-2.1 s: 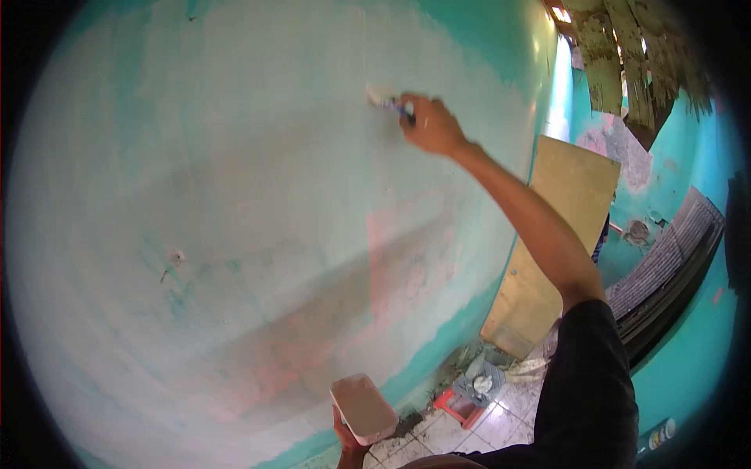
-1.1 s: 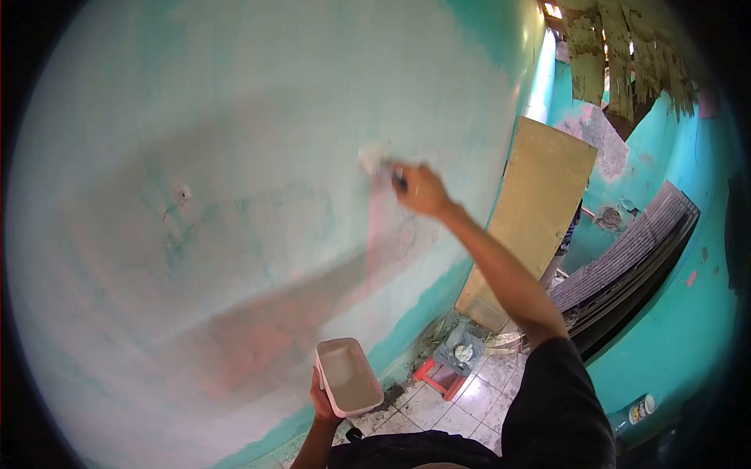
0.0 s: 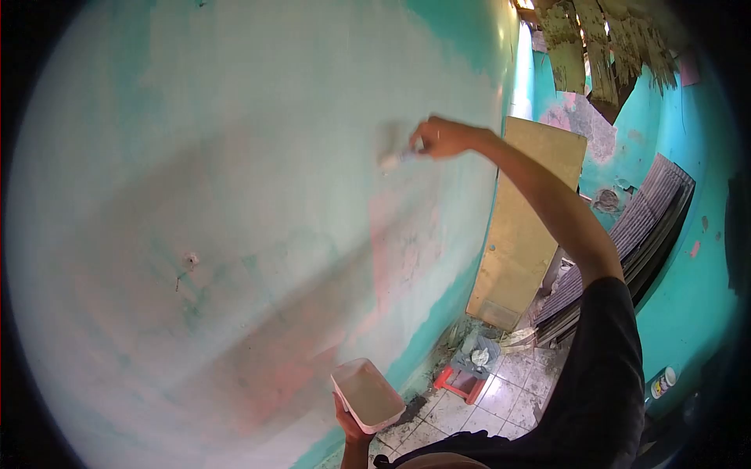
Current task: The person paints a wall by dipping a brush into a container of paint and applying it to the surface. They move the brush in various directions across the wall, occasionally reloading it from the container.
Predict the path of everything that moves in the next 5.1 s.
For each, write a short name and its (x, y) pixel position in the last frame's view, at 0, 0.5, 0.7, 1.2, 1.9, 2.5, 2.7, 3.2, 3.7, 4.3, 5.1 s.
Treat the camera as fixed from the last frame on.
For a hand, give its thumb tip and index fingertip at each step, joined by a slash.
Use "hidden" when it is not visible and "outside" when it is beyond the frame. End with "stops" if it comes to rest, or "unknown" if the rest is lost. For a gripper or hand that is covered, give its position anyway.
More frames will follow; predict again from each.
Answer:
paintbrush with blue handle: (404, 156) (389, 39) (400, 188) (394, 154) (384, 101) (395, 236) (395, 242) (399, 250) (403, 258) (369, 160) (371, 164)
rectangular plastic paint container: (368, 395) (372, 396) (370, 400) (363, 414) (360, 429) (373, 406) (380, 399) (369, 396) (377, 392) (360, 406) (347, 439)
left hand: (333, 393)/(361, 378) (337, 397)/(361, 380) (336, 401)/(360, 384) (328, 418)/(351, 401) (326, 431)/(351, 415) (340, 409)/(362, 392) (347, 402)/(370, 386) (339, 402)/(356, 382) (346, 397)/(367, 379) (330, 408)/(351, 393) (316, 441)/(336, 426)
right hand: (416, 138)/(409, 133) (398, 51)/(396, 44) (412, 171)/(407, 165) (377, 21)/(378, 15) (396, 124)/(399, 113) (407, 240)/(399, 233) (408, 240)/(401, 235) (406, 3)/outside (415, 267)/(405, 258) (381, 177)/(374, 157) (405, 121)/(396, 103)

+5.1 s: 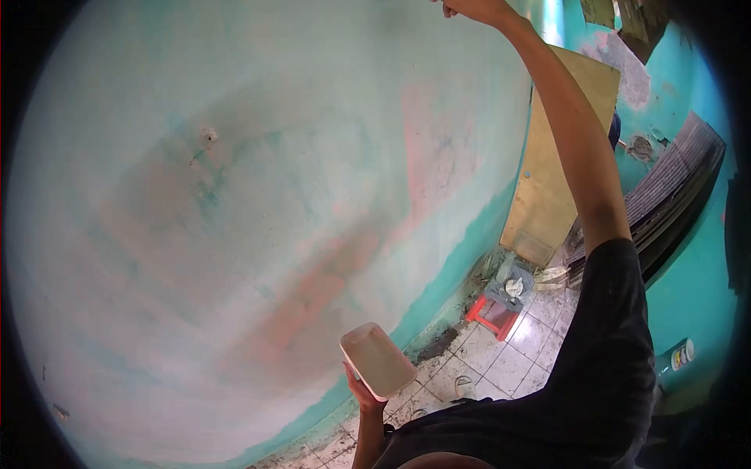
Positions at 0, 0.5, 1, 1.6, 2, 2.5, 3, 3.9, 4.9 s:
paintbrush with blue handle: (404, 48) (406, 51) (414, 26) (428, 252) (414, 99) (416, 192) (423, 255) (418, 239) (424, 110)
rectangular plastic paint container: (378, 361) (388, 354) (412, 331) (411, 334) (409, 344) (399, 365) (401, 362) (410, 338) (406, 329)
left hand: (343, 363)/(367, 346) (353, 354)/(379, 338) (377, 335)/(401, 318) (378, 342)/(398, 322) (377, 353)/(395, 335) (367, 373)/(384, 355) (370, 372)/(383, 353) (379, 348)/(391, 327) (374, 340)/(390, 321)
right hand: outside (421, 73)/(408, 55) (434, 41)/(423, 33) (433, 246)/(423, 240) (425, 119)/(419, 106) (426, 199)/(423, 196) (428, 256)/(423, 248) (418, 243)/(424, 255) (432, 131)/(424, 114)

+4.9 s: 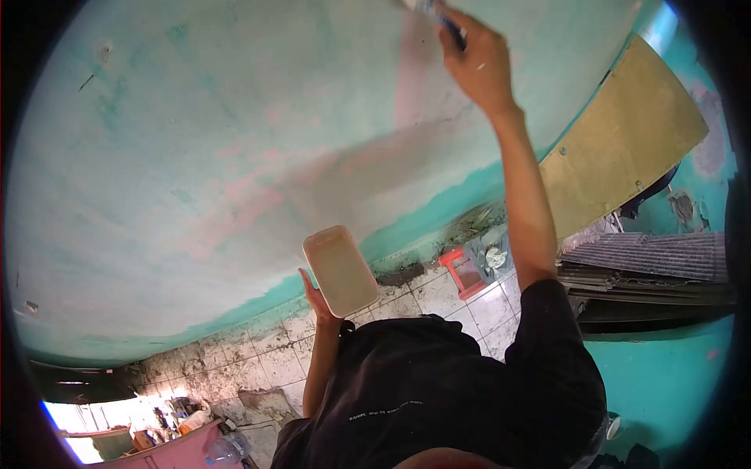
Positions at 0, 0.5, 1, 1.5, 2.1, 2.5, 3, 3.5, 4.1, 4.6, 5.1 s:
paintbrush with blue handle: (435, 12) (404, 127) (355, 220) (307, 337) (295, 352) (303, 343) (348, 315) (396, 234) (387, 149) (399, 131) (392, 179)
rectangular plastic paint container: (340, 271) (308, 291) (270, 322) (301, 336) (297, 338) (309, 337) (323, 314) (320, 305) (303, 294) (290, 274) (311, 278)
left hand: (300, 271)/(327, 254) (273, 287)/(298, 270) (250, 313)/(276, 290) (271, 320)/(295, 308) (260, 321)/(287, 310) (271, 316)/(300, 306) (288, 302)/(315, 291) (292, 306)/(305, 290) (276, 294)/(288, 278) (265, 271)/(281, 258) (285, 273)/(305, 257)
right hand: (439, 45)/(434, 17) (410, 142)/(409, 134) (362, 228)/(359, 214) (326, 349)/(308, 329) (317, 361)/(299, 348) (323, 351)/(308, 339) (366, 326)/(357, 312) (398, 242)/(394, 243) (390, 167)/(384, 172) (397, 147)/(391, 154) (393, 183)/(393, 195)

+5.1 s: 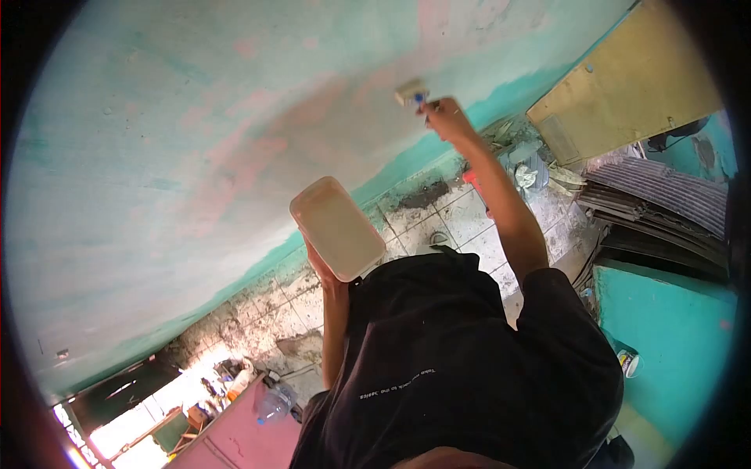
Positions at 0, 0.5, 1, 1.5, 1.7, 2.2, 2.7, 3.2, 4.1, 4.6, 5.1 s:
paintbrush with blue handle: (418, 100) (479, 178) (502, 224) (501, 221) (502, 215) (446, 168) (418, 130) (424, 151) (416, 123) (438, 38) (424, 156)
rectangular plastic paint container: (337, 229) (406, 221) (469, 211) (470, 209) (449, 211) (399, 251) (375, 281) (372, 293) (383, 287) (378, 287) (378, 301)
left hand: (306, 229)/(326, 205) (421, 219)/(422, 200) (426, 197)/(454, 181) (427, 197)/(455, 179) (416, 208)/(436, 188) (375, 260)/(385, 236) (351, 286)/(366, 267) (348, 299)/(363, 281) (357, 287)/(369, 272) (354, 288)/(367, 273) (348, 298)/(361, 282)
right hand: (420, 104)/(421, 119) (503, 187)/(504, 184) (520, 228)/(519, 220) (519, 224)/(518, 217) (522, 220)/(521, 215) (450, 182)/(450, 181) (419, 140)/(423, 136) (424, 158)/(427, 156) (420, 133)/(421, 128) (434, 67)/(443, 52) (424, 159)/(431, 156)

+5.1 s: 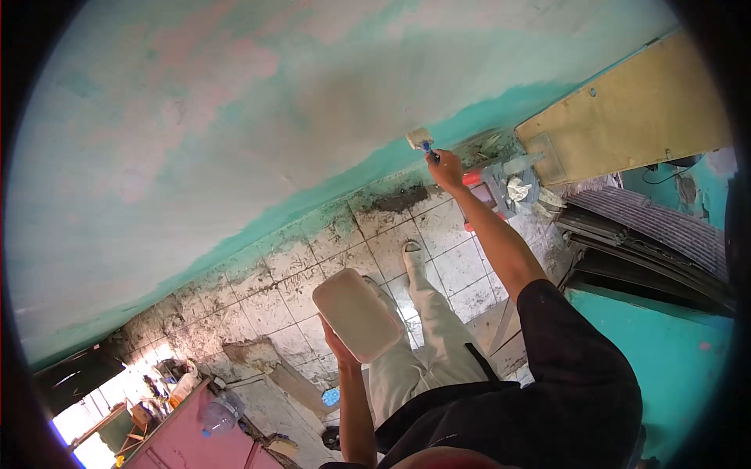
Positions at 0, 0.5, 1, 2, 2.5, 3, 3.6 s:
paintbrush with blue handle: (425, 145) (459, 66) (485, 56) (406, 162) (409, 138) (437, 89) (444, 100)
rectangular plastic paint container: (357, 315) (359, 310) (359, 313) (345, 311) stops
right hand: (426, 149)/(433, 147) (455, 88)/(453, 85) (477, 80)/(472, 74) (410, 158)/(412, 159) (410, 145)/(414, 150) (432, 109)/(427, 122) (436, 117)/(432, 123)

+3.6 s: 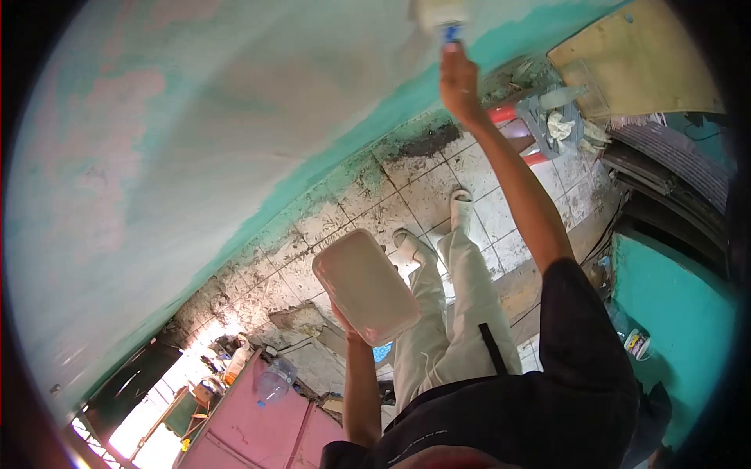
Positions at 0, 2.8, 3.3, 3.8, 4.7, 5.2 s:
paintbrush with blue handle: (449, 29) (415, 83) (423, 100) (504, 128) (684, 286) (570, 365)
rectangular plastic paint container: (365, 287) hidden hidden (393, 278) (581, 233) (467, 290)
right hand: (441, 53)/(439, 61) (421, 93)/(429, 109) (424, 102)/(430, 115) (544, 166)/(530, 184) (680, 318)/(688, 296) (590, 383)/(604, 360)

